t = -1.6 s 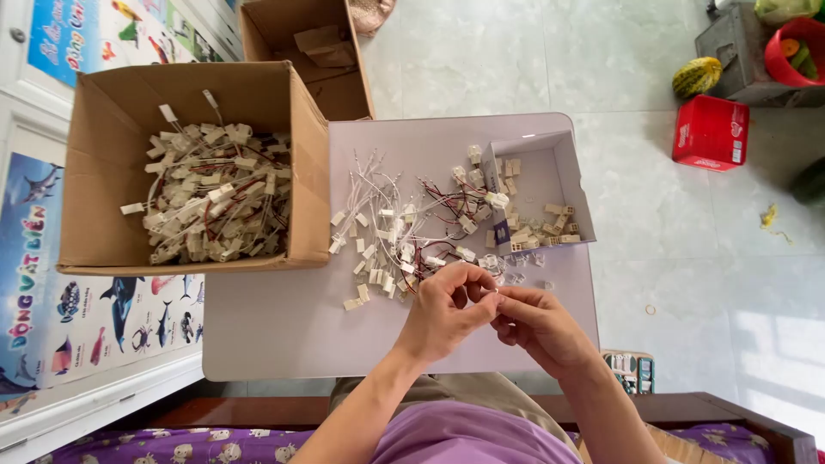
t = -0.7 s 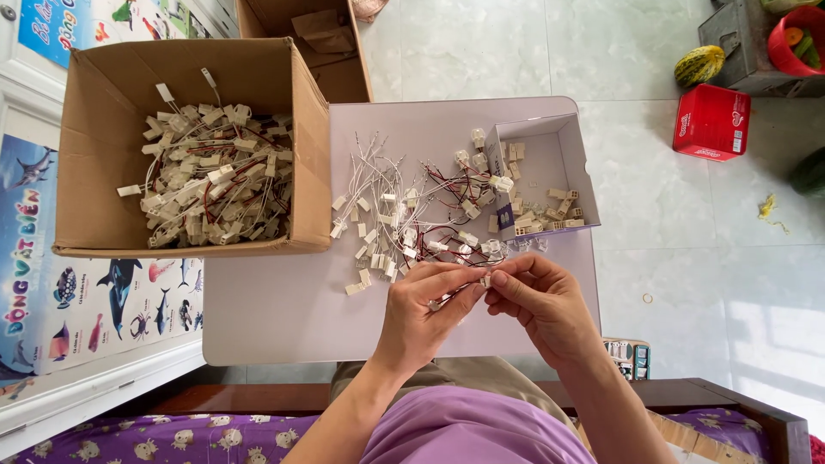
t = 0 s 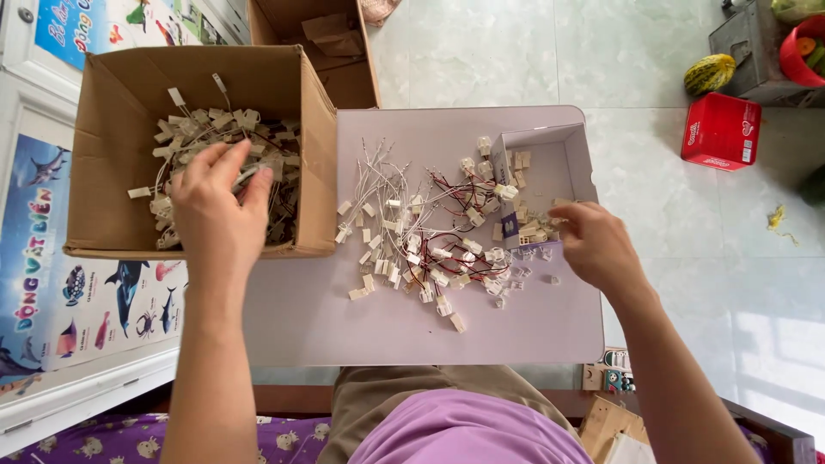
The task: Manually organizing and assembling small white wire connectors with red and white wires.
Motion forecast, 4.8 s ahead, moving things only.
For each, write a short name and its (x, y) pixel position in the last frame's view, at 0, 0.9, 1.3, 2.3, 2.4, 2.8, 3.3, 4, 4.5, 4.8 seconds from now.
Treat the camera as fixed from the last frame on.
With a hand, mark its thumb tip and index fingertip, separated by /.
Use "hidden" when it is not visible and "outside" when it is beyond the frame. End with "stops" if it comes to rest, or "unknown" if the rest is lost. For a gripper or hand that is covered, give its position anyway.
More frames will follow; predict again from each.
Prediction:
red and black wire with white connector: hidden hidden hidden (467, 253) (467, 256) (455, 265) (458, 327) (463, 328) (476, 335) (484, 332)
handful of cream connector housings: hidden hidden hidden hidden (507, 289) (524, 282) (553, 271) (549, 279) (541, 277) (534, 278)
left hand: (265, 172)/(245, 146) (463, 241)/(461, 233) (491, 239)/(478, 225) (460, 250)/(466, 232) (458, 257)/(469, 241) (443, 239)/(460, 238) (498, 290)/(506, 302) (495, 294)/(491, 297) (476, 283)/(484, 290) (481, 286)/(485, 297)
right hand: (554, 222)/(545, 211) (509, 237)/(513, 233) (504, 235)/(509, 234) (484, 248)/(474, 264) (480, 255)/(475, 271) (479, 293)/(469, 296) (509, 268)/(501, 270) (501, 274)/(499, 279) (497, 266)/(494, 274) (489, 267)/(487, 274)

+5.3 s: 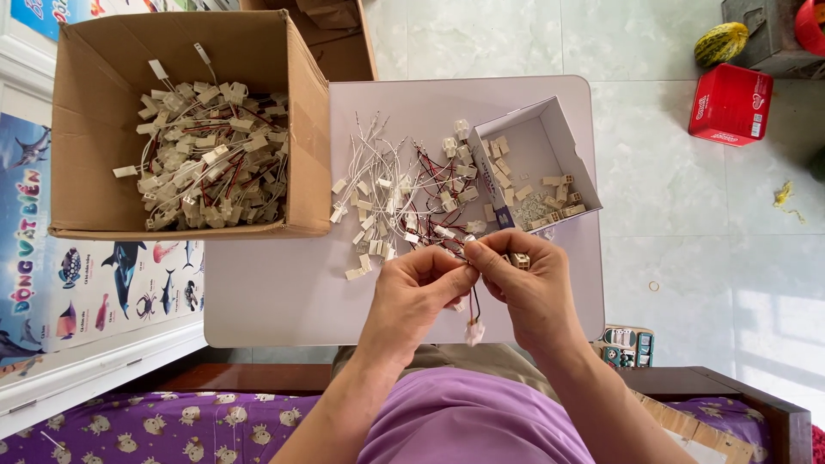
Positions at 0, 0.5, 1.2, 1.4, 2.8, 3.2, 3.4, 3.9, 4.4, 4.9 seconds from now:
red and black wire with white connector: (474, 304) (431, 319) (470, 289) (475, 290) (471, 294) (475, 287) (479, 271) (476, 270) (517, 312) (531, 330)
handful of cream connector housings: (518, 260) (509, 280) (539, 259) (539, 258) (542, 271) (532, 276) (540, 266) (537, 268) (599, 269) (586, 292)
left hand: (472, 272)/(470, 281) (455, 272)/(451, 282) (473, 292)/(461, 300) (473, 296)/(462, 304) (471, 285)/(470, 295) (469, 280)/(466, 289) (468, 277)/(469, 279) (470, 277)/(461, 278) (478, 260)/(472, 259) (493, 286)/(495, 280)
right hand: (474, 249)/(472, 257) (512, 255)/(487, 246) (516, 253)/(496, 261) (518, 248)/(497, 264) (507, 261)/(488, 269) (495, 265)/(478, 275) (505, 253)/(485, 265) (505, 253)/(484, 262) (567, 260)/(551, 275) (558, 285)/(546, 298)

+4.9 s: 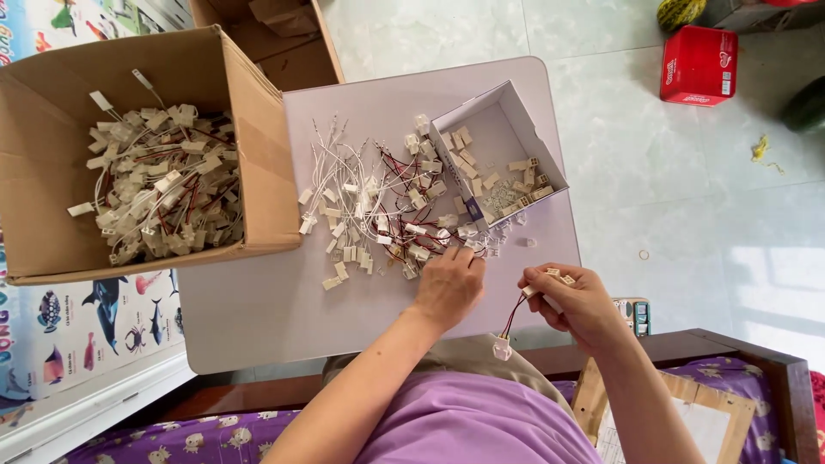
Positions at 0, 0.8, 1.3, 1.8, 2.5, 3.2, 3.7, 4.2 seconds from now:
red and black wire with white connector: (512, 320) (462, 326) (458, 280) (451, 285) (426, 304) (418, 320) (424, 335) (437, 302)
handful of cream connector housings: (561, 276) (503, 285) (508, 263) (516, 259) (488, 266) (429, 266) (434, 275) (467, 241)
white wire with white connector: hidden hidden hidden hidden hidden (367, 232) (356, 298) (366, 323)
left hand: (472, 279)/(474, 273) (462, 276)/(463, 261) (456, 283)/(459, 271) (464, 288)/(461, 267) (401, 268)/(404, 261) (369, 237)/(372, 241) (373, 245)/(387, 248) (402, 259)/(420, 269)
right hand: (533, 271)/(524, 285) (481, 270)/(476, 283) (480, 258)/(469, 267) (488, 253)/(481, 266) (460, 260)/(454, 273) (396, 271)/(393, 276) (401, 282)/(396, 286) (425, 239)/(412, 241)

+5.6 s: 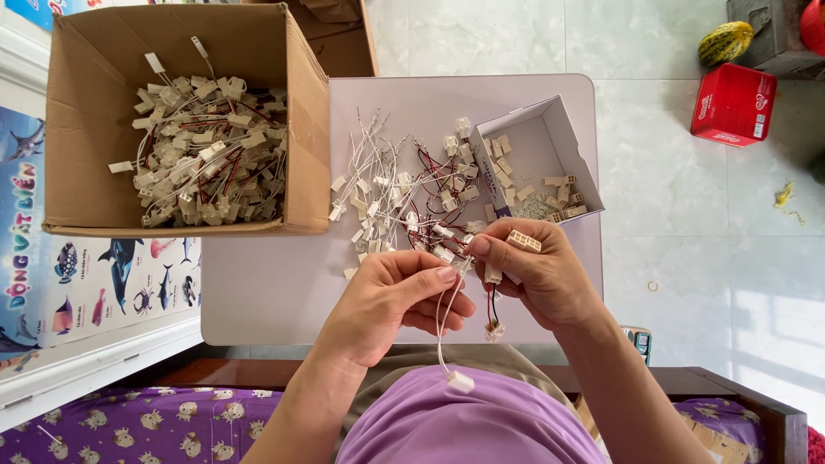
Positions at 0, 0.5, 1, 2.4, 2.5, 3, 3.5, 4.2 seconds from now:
red and black wire with white connector: (492, 305) (489, 305) (480, 313) (473, 275) (470, 284) (475, 268) (568, 317) (503, 316)
handful of cream connector housings: (523, 241) (528, 243) (524, 248) (527, 255) (521, 261) (520, 267) (631, 271) (556, 270)
white wire with white connector: (443, 329) (428, 297) (453, 268) (465, 280) (466, 281) (471, 266) (542, 309) (484, 320)
left hand: (446, 266)/(459, 279) (438, 260)/(445, 271) (439, 269)/(444, 281) (460, 293)/(451, 302) (462, 290)/(453, 300) (472, 281)/(469, 292) (498, 279)/(496, 277) (505, 266)/(507, 258)
right hand: (482, 241)/(477, 251) (483, 242)/(472, 249) (476, 247)/(459, 248) (482, 235)/(474, 248) (477, 238)/(471, 246) (477, 242)/(468, 253) (590, 253)/(580, 273) (520, 263)/(507, 269)

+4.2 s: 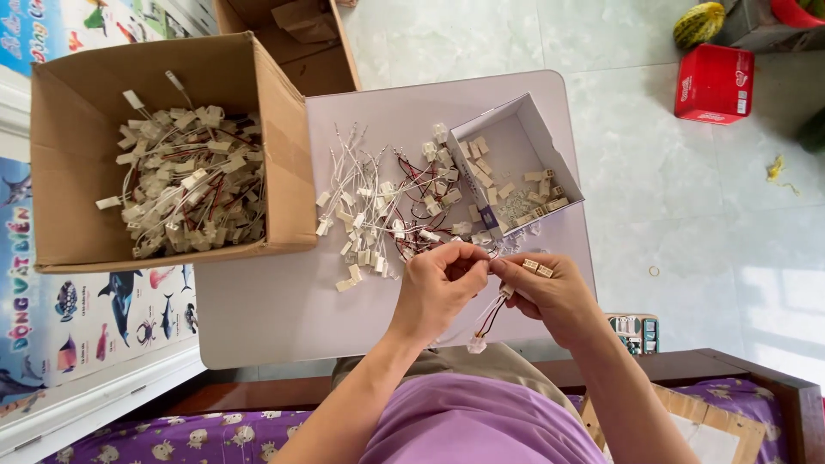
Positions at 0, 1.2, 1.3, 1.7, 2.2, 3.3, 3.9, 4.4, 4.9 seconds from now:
red and black wire with white connector: (490, 318) (485, 272) (460, 298) hidden hidden hidden hidden hidden hidden
handful of cream connector housings: (538, 268) (525, 259) (517, 259) (541, 252) hidden (514, 276) (506, 271) (500, 266) (486, 251)
white wire with white connector: (472, 324) (482, 273) (455, 308) hidden hidden hidden hidden hidden hidden
red and black wire with white connector: hidden hidden hidden hidden hidden (430, 297) (463, 259) (451, 269) (456, 278)
left hand: (485, 268)/(487, 260) (484, 274)/(484, 256) (470, 274)/(472, 254) (322, 198)/(325, 192) (452, 235)/(450, 230) (449, 255)/(460, 255) (458, 263)/(469, 268) (445, 263)/(452, 272) (453, 288)/(457, 299)
right hand: (501, 264)/(491, 271) (495, 239)/(488, 261) (487, 242)/(479, 267) (536, 213)/(518, 226) (479, 250)/(486, 218) (488, 235)/(461, 235) (479, 238)/(470, 243) (492, 217)/(453, 222) (492, 254)/(479, 229)

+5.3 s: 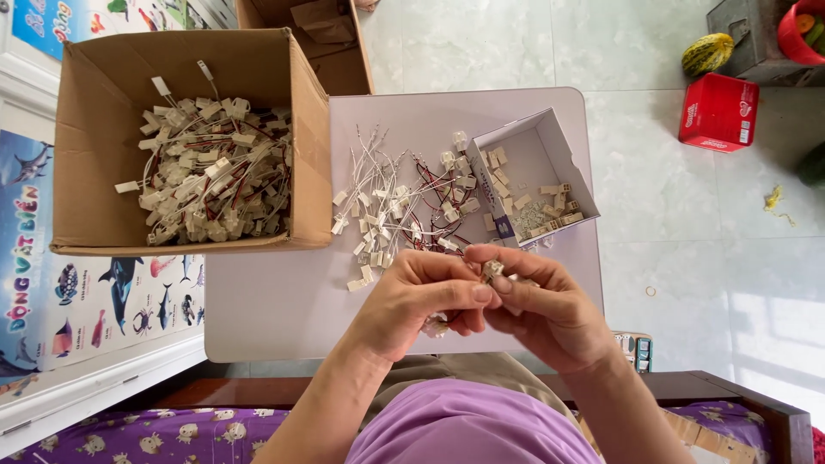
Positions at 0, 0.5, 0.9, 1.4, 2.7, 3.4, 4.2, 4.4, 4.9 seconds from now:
handful of cream connector housings: (505, 281) (526, 284) (531, 286) (535, 296) hidden hidden hidden hidden hidden
red and black wire with white connector: (442, 318) (473, 284) (480, 293) (466, 289) (562, 308) (523, 294) (505, 283) (488, 299) (506, 309)
left hand: (475, 285)/(484, 296) (471, 295)/(470, 302) (478, 304)/(467, 319) (456, 296)/(460, 308) (497, 282)/(501, 280) (525, 279)/(529, 258) (503, 287)/(507, 263) (405, 231)/(407, 223) (406, 217)/(403, 213)
right hand: (503, 280)/(480, 251) (524, 255)/(493, 255) (524, 250)/(496, 265) (493, 271)/(471, 275) (603, 276)/(588, 288) (540, 271)/(524, 281) (526, 265)/(523, 276) (523, 265)/(509, 278) (528, 259)/(518, 282)

